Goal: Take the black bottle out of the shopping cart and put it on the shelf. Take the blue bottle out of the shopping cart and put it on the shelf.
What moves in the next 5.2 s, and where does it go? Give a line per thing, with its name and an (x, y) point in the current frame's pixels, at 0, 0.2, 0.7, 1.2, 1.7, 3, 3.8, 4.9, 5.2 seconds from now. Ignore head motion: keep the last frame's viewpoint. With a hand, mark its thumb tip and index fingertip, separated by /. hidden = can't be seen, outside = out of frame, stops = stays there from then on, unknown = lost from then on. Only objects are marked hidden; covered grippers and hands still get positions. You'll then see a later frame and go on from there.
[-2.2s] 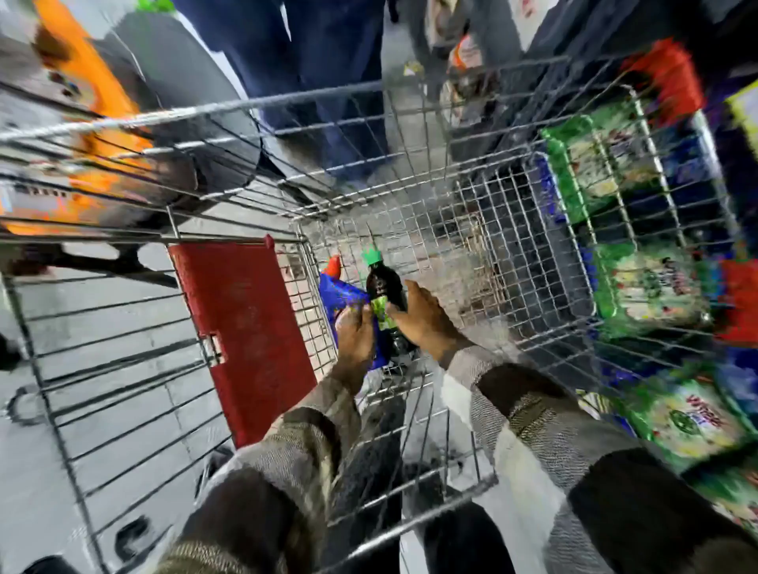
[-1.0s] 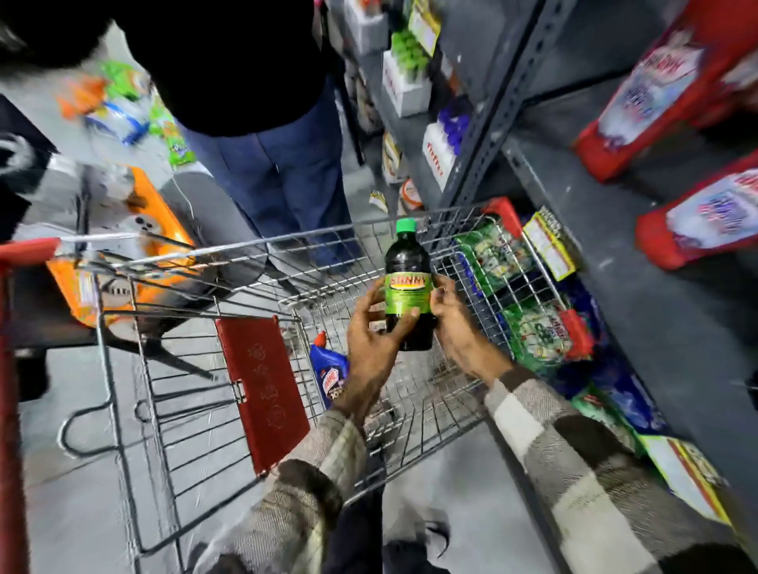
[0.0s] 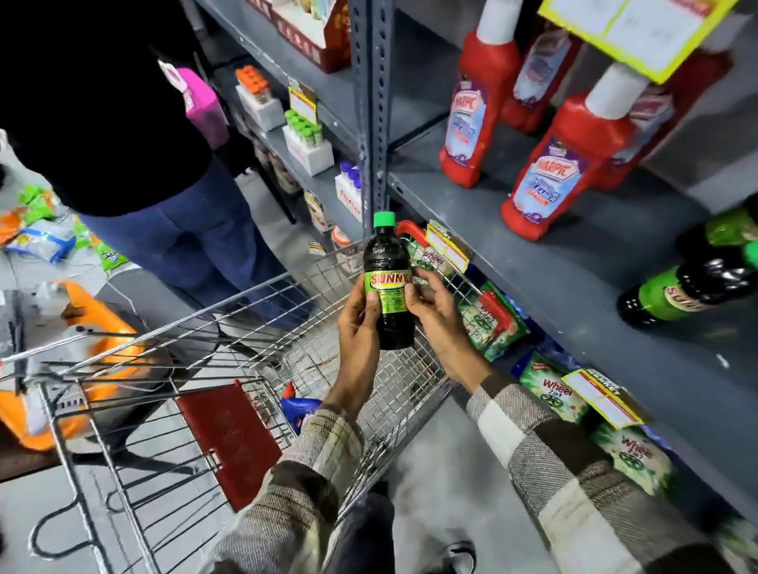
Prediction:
black Sunny bottle with green cap: (388, 284) (449, 289) (756, 367) outside outside hidden hidden outside outside
blue Harpic bottle with orange cap: (300, 412) (300, 412) (300, 412) (300, 412) (300, 412) (304, 418) (324, 372) (669, 449) outside
left hand: (377, 296)/(377, 275) (430, 301)/(428, 278) (721, 375)/(691, 333) outside outside (309, 434)/(313, 422) (306, 384)/(305, 374) (621, 430)/(631, 406) outside
right hand: (404, 286)/(405, 269) (460, 293)/(464, 276) (746, 386)/(757, 359) outside outside (316, 427)/(325, 414) (343, 372)/(339, 362) (701, 442)/(717, 418) outside

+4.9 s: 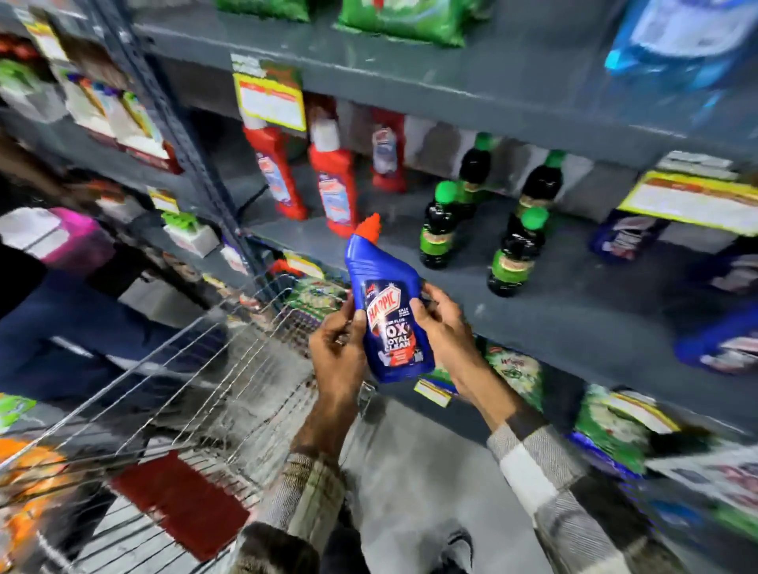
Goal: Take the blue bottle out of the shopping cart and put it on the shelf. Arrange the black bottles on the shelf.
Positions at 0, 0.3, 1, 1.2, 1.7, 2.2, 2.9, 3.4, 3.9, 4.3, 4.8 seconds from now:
blue Harpic bottle with orange cap: (387, 308) (532, 309) (642, 286) (641, 283) (633, 285) (624, 282) (617, 283) (615, 283) (627, 301) stops
blue Harpic bottle with orange cap: (722, 343) (722, 343) (722, 343) (722, 343) (722, 343) (749, 325) (749, 323) (752, 323) (748, 328) stops
left hand: (364, 311)/(364, 295) (499, 315)/(497, 321) (597, 295)/(597, 277) (601, 293)/(597, 271) (657, 338)/(585, 294) (648, 326)/(582, 308) (646, 329)/(576, 310) (649, 324)/(581, 310) (626, 339)/(567, 311) (450, 257)/(413, 253) (445, 261)/(425, 244)
right hand: (411, 300)/(410, 284) (548, 320)/(553, 292) (650, 308)/(667, 282) (652, 305)/(669, 280) (674, 361)/(718, 370) (678, 339)/(757, 363) (681, 336)/outside (681, 338)/outside (637, 359)/(700, 359) (491, 289)/(537, 271) (478, 280)/(516, 277)

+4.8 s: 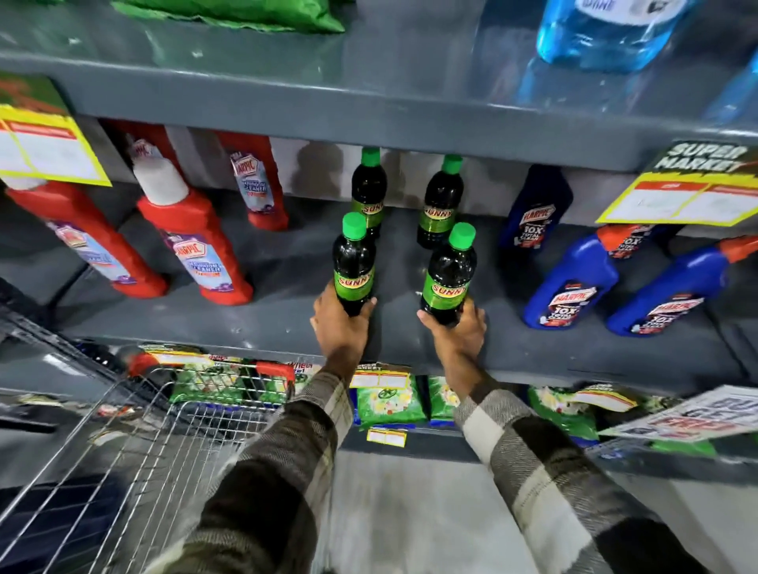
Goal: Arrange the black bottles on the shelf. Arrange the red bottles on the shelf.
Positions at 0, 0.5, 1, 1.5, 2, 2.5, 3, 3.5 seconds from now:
red Harpic bottle with white cap: (90, 240) (90, 240) (90, 240) (90, 240) (90, 240) (90, 240) (102, 228) (100, 227)
red Harpic bottle with white cap: (197, 243) (197, 243) (197, 243) (197, 243) (197, 243) (197, 243) (224, 237) (229, 237)
left hand: (375, 300)/(345, 286) (376, 303)/(347, 288) (379, 303)/(350, 286) (379, 302)/(348, 284) (339, 310)/(301, 289) (149, 283)/(81, 291) (164, 279)/(101, 283) (163, 280)/(102, 284)
right hand: (418, 313)/(455, 297) (416, 307)/(455, 297) (414, 306)/(452, 300) (414, 307)/(453, 297) (390, 339)/(433, 309) (225, 303)/(259, 263) (224, 301)/(249, 285) (232, 300)/(255, 286)

